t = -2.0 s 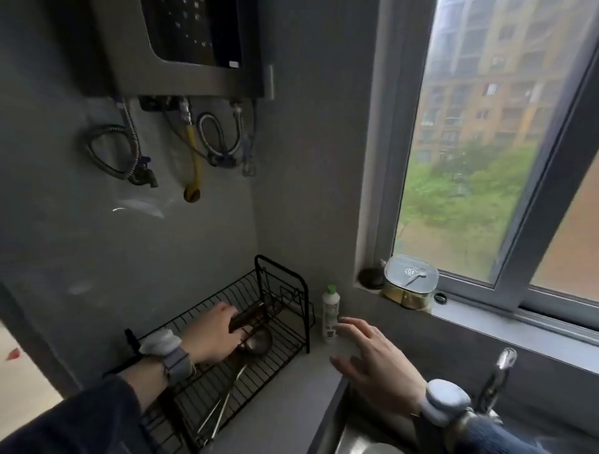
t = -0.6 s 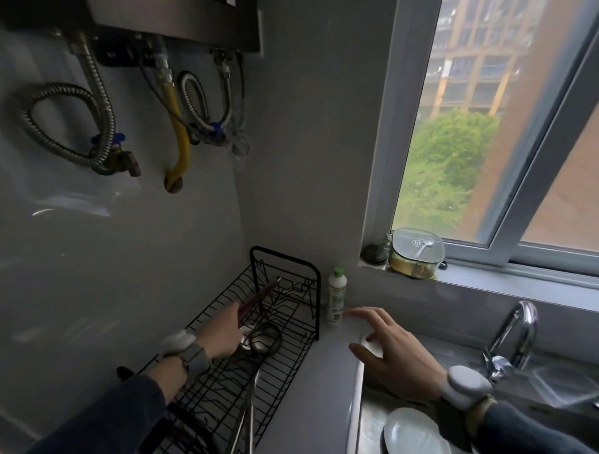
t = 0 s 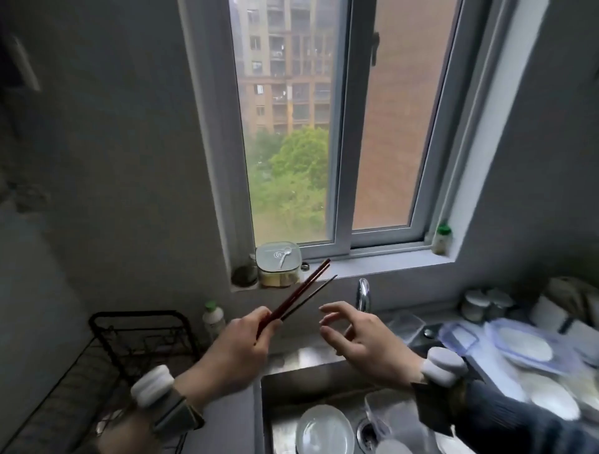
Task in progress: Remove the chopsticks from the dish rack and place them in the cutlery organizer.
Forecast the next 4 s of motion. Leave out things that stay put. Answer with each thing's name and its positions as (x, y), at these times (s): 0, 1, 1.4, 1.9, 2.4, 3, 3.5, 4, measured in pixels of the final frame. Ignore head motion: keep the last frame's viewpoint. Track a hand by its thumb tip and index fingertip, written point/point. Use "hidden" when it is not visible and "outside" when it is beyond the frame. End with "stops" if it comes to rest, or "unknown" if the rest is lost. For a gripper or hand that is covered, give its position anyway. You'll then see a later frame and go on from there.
bunch of dark red chopsticks: (295, 298) outside outside outside outside outside (591, 293) hidden
left hand: (280, 320)/(276, 335) (596, 338)/(572, 340) (563, 334)/(548, 320) (547, 299)/(536, 285) (539, 297)/(526, 288) (534, 300)/(520, 294) (522, 293)/(505, 289) (478, 284)/(461, 276)
right hand: (321, 330)/(319, 310) outside outside outside outside outside (593, 287)/(589, 289) (510, 265)/(500, 261)

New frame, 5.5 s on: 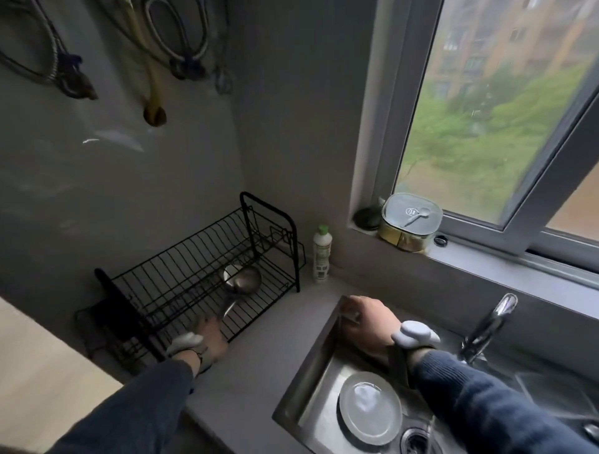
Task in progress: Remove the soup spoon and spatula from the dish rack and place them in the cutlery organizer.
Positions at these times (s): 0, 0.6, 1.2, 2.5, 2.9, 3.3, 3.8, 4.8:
steel soup ladle: (231, 301) (232, 306) (283, 335) outside outside outside outside outside
steel spatula: (226, 296) (225, 304) (269, 327) outside outside outside outside outside
left hand: (218, 338)/(212, 323) (220, 339)/(217, 337) (256, 361)/(251, 357) outside outside outside outside outside
right hand: (348, 321)/(340, 313) (332, 337)/(332, 330) (334, 378)/(328, 367) outside outside outside outside outside

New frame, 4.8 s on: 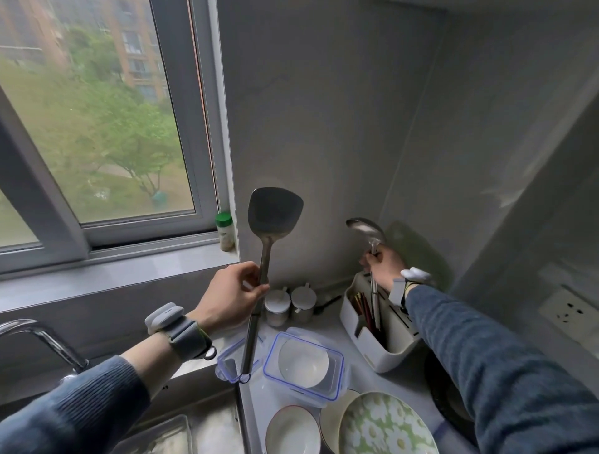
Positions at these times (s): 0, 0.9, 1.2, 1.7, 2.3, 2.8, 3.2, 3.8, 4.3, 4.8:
steel soup ladle: (373, 271) (349, 258) (365, 269) (374, 279) (375, 280) (377, 281) (372, 284) stops
steel spatula: (262, 279) (274, 273) (272, 277) (278, 279) (280, 279) (288, 280) (292, 279) (342, 239) (363, 248) (371, 264)
left hand: (270, 285)/(264, 286) (285, 276)/(278, 278) (285, 281)/(280, 282) (291, 283)/(286, 284) (290, 283)/(284, 285) (297, 287)/(291, 288) (298, 290)/(291, 293) (299, 295)/(294, 281) (293, 297)/(292, 289) (297, 298)/(296, 289)
right hand: (369, 256)/(364, 258) (338, 235)/(339, 246) (357, 248)/(356, 259) (371, 263)/(369, 274) (372, 265)/(373, 270) (376, 264)/(390, 261) (349, 261)/(361, 248) (350, 215)/(352, 231) (367, 224)/(376, 243) (376, 239)/(383, 250)

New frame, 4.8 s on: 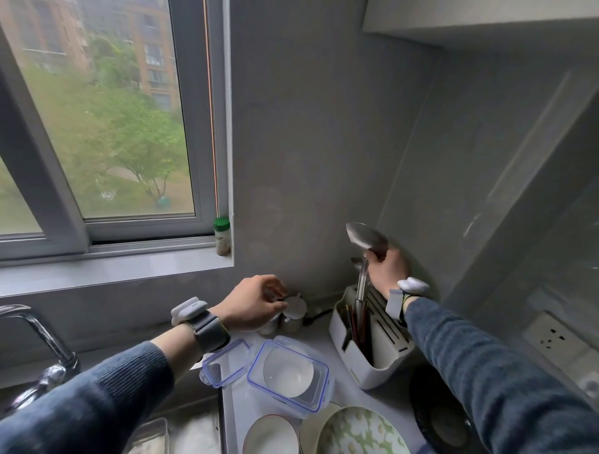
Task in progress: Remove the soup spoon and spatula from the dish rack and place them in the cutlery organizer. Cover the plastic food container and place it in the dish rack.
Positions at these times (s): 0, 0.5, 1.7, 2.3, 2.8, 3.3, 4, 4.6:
steel spatula: (363, 278) (366, 292) (376, 308) (376, 307) (375, 315) stops
large clear plastic food container: (148, 438) (148, 438) (148, 438) (148, 438) (148, 438) (148, 438) (148, 438) outside
left hand: (285, 303)/(285, 294) (285, 303)/(285, 295) (275, 310)/(274, 302) (259, 307)/(259, 299) (196, 368)/(193, 362) outside outside outside
right hand: (366, 252)/(373, 263) (370, 270)/(374, 277) (382, 284)/(387, 292) (377, 278)/(370, 259) (269, 342)/(259, 329) (177, 433)/(169, 415) outside/(195, 435) (201, 426)/(202, 410)

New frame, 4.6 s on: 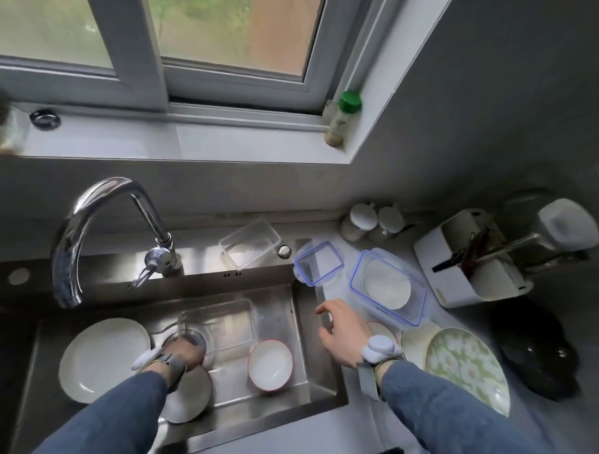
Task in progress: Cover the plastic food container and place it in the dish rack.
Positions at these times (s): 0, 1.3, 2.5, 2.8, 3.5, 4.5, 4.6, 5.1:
large clear plastic food container: (217, 328) (205, 377) outside outside outside outside outside outside
large clear lid with blue rim: (387, 287) (388, 269) outside outside outside outside outside outside
left hand: (194, 353)/(188, 356) (163, 409)/(155, 390) outside outside outside outside outside outside
right hand: (321, 328)/(316, 312) (404, 292)/(384, 275) outside outside outside/(201, 444) outside outside outside

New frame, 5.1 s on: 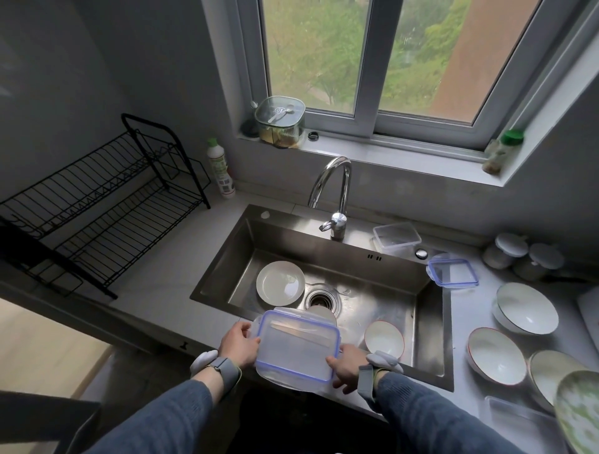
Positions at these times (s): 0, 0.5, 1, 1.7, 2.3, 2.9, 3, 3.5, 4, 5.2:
large clear plastic food container: (295, 354) (296, 346) (290, 340) (285, 341) (290, 344) (292, 346) (291, 346) (295, 347) (296, 352) (300, 354)
large clear lid with blue rim: (297, 347) (298, 340) (291, 336) (286, 336) (290, 338) (291, 340) (291, 340) (296, 341) (296, 347) (300, 348)
left hand: (259, 339)/(250, 327) (261, 339)/(263, 334) (250, 334)/(242, 316) (246, 333)/(247, 323) (255, 335)/(250, 324) (257, 330)/(254, 332) (258, 331)/(254, 330) (259, 343)/(251, 331) (259, 346)/(248, 336) (283, 383)/(287, 311)
right hand: (327, 357)/(332, 360) (329, 345)/(328, 337) (320, 342)/(331, 335) (316, 342)/(323, 341) (326, 353)/(331, 350) (324, 340)/(330, 347) (323, 340)/(329, 344) (334, 360)/(334, 359) (330, 350)/(339, 349) (314, 374)/(315, 315)

